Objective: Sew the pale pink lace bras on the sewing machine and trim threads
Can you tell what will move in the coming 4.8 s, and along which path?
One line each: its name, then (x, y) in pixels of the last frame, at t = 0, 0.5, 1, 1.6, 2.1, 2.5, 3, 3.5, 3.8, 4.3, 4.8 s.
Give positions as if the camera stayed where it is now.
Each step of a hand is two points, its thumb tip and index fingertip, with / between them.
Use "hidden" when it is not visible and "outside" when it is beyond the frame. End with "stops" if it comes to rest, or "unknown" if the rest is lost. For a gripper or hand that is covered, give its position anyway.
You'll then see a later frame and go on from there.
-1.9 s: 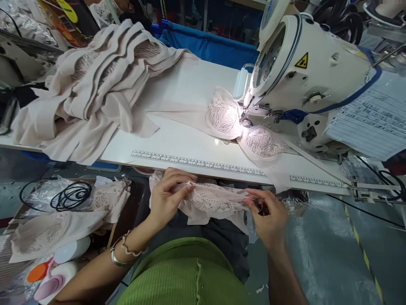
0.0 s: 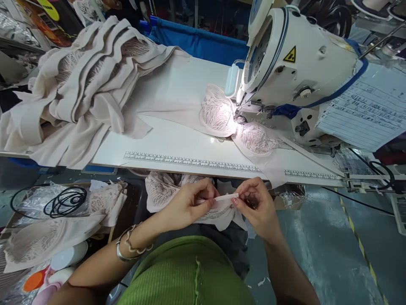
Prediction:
pale pink lace bra: (219, 212) (218, 213) (217, 213) (213, 211) (213, 225) (189, 200) (187, 190) stops
small black thread snips: (251, 199) (254, 198) (249, 212) (244, 228) (294, 236) (229, 196) (257, 138) (255, 130) (248, 134) (244, 134) (243, 132)
left hand: (219, 201)/(215, 203) (228, 195)/(226, 202) (227, 196)/(223, 204) (217, 182)/(221, 184) (197, 206)/(198, 194) (185, 187)/(182, 191) (223, 139)/(235, 136) (224, 129)/(223, 138) (221, 128)/(230, 129) (222, 119)/(229, 126) (223, 119)/(227, 125)
right hand: (234, 195)/(240, 195) (243, 192)/(238, 202) (227, 193)/(226, 193) (229, 230)/(243, 237) (264, 232)/(260, 238) (231, 197)/(232, 196) (252, 138)/(248, 132) (251, 127)/(249, 125) (252, 130)/(237, 126) (252, 133)/(237, 127) (245, 132)/(240, 129)

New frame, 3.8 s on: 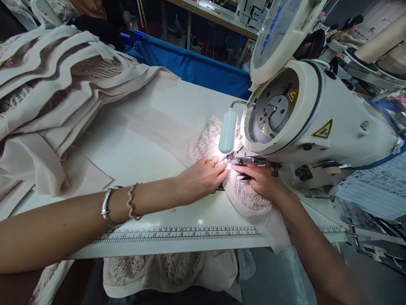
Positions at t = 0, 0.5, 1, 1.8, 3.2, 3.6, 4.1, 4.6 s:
pale pink lace bra: (228, 171) (227, 171) (227, 171) (228, 173) (219, 174) (215, 168) (209, 160) (212, 160)
small black thread snips: (244, 177) (240, 178) (239, 174) (241, 182) (247, 191) (245, 188) (244, 185) (247, 190)
left hand: (213, 174)/(223, 174) (214, 163)/(222, 170) (216, 163)/(220, 167) (225, 185)/(226, 171) (221, 175)/(227, 180) (220, 166)/(223, 172) (223, 194)/(228, 179) (225, 185)/(225, 180)
right hand: (249, 173)/(232, 166) (249, 177)/(232, 169) (241, 174)/(235, 171) (251, 178)/(230, 168) (243, 177)/(229, 180) (249, 177)/(228, 173) (242, 175)/(228, 171) (241, 177)/(229, 178)

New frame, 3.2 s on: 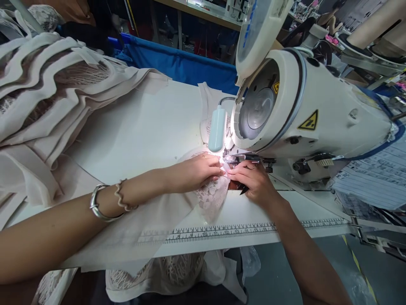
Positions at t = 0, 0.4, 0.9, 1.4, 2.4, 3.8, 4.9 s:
pale pink lace bra: (214, 174) (207, 168) (202, 160) (206, 160) (201, 155) (197, 144) (184, 135)
pale pink lace bra: (19, 61) (19, 61) (19, 61) (19, 61) (19, 61) (19, 61) outside
small black thread snips: (244, 189) (242, 186) (241, 183) (243, 188) (242, 190) (243, 187) (251, 215)
left hand: (216, 174)/(223, 179) (215, 165)/(218, 171) (220, 193)/(224, 178) (221, 184)/(221, 179) (213, 169)/(214, 177) (212, 169)/(222, 173) (31, 105)/outside
right hand: (239, 175)/(225, 179) (246, 175)/(224, 171) (239, 173)/(223, 169) (237, 175)/(225, 177) (238, 174)/(225, 176) (241, 174)/(226, 175) (253, 208)/(237, 203)

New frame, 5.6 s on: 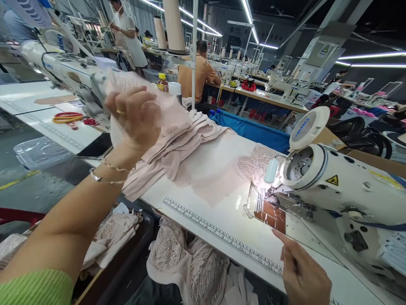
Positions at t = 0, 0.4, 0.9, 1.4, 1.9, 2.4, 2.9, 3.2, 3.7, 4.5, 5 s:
pale pink lace bra: (149, 110) (245, 215) (243, 232) (241, 235) (242, 232) (240, 233) (234, 229) (239, 229) (271, 258) (266, 237) (264, 237)
small black thread snips: (294, 264) (269, 273) (261, 237) (256, 236) (247, 232) (240, 242) (241, 240) (248, 239) (284, 246) (275, 214) (266, 216)
left hand: (155, 101)/(156, 108) (222, 175)/(228, 169) (235, 232)/(233, 246) (245, 235)/(222, 235) (245, 238)/(229, 253) (245, 195)/(228, 209) unknown
right hand: (287, 250)/(272, 233) (245, 259)/(234, 284) (251, 223)/(249, 234) (247, 225)/(244, 241) (247, 227)/(247, 234) (232, 234)/(243, 253) (234, 231)/(240, 248) (241, 232)/(248, 251) (278, 247)/(280, 256) (272, 210)/(273, 215) (272, 209)/(266, 206)

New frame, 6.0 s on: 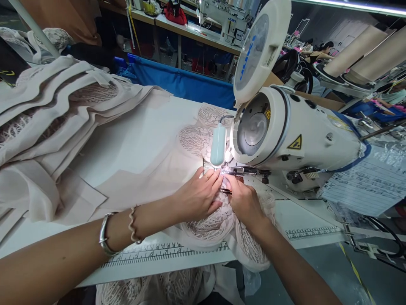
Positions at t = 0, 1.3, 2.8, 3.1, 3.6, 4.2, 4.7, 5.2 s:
pale pink lace bra: (193, 140) (193, 140) (193, 140) (193, 140) (193, 140) (193, 140) (193, 136) (170, 115)
pale pink lace bra: (228, 220) (220, 214) (224, 196) (224, 194) (225, 198) (226, 193) stops
small black thread snips: (226, 191) (237, 215) (236, 189) (236, 190) (244, 205) (239, 194) (245, 182) (223, 228)
left hand: (223, 201)/(223, 177) (217, 204)/(221, 199) (225, 207)/(222, 187) (224, 204)/(223, 185) (225, 203)/(223, 188) (223, 197)/(221, 183) (213, 164)/(215, 160) (136, 75)/(164, 85)
right hand: (232, 184)/(224, 178) (232, 203)/(237, 214) (238, 188)/(222, 178) (240, 184)/(223, 178) (252, 197)/(231, 188) (244, 187)/(226, 180) (244, 181)/(242, 175) (211, 224)/(205, 236)

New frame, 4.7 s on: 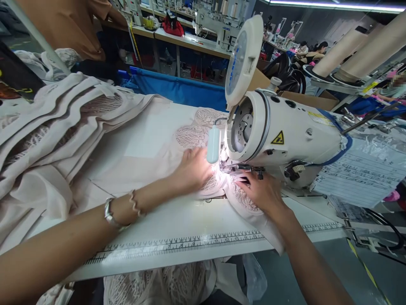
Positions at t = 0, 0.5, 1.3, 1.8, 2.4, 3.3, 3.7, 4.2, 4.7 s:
pale pink lace bra: (192, 138) (167, 120) (132, 87) outside hidden hidden hidden hidden outside
small black thread snips: (244, 180) (220, 222) (181, 159) (190, 262) outside outside outside outside outside
left hand: (211, 164)/(213, 160) (138, 85)/(163, 93) (38, 44)/(85, 27) outside/(142, 304) outside outside outside outside outside
right hand: (242, 179)/(241, 174) (209, 218)/(204, 231) (185, 140)/(181, 155) (162, 270)/(190, 272) outside outside outside outside outside

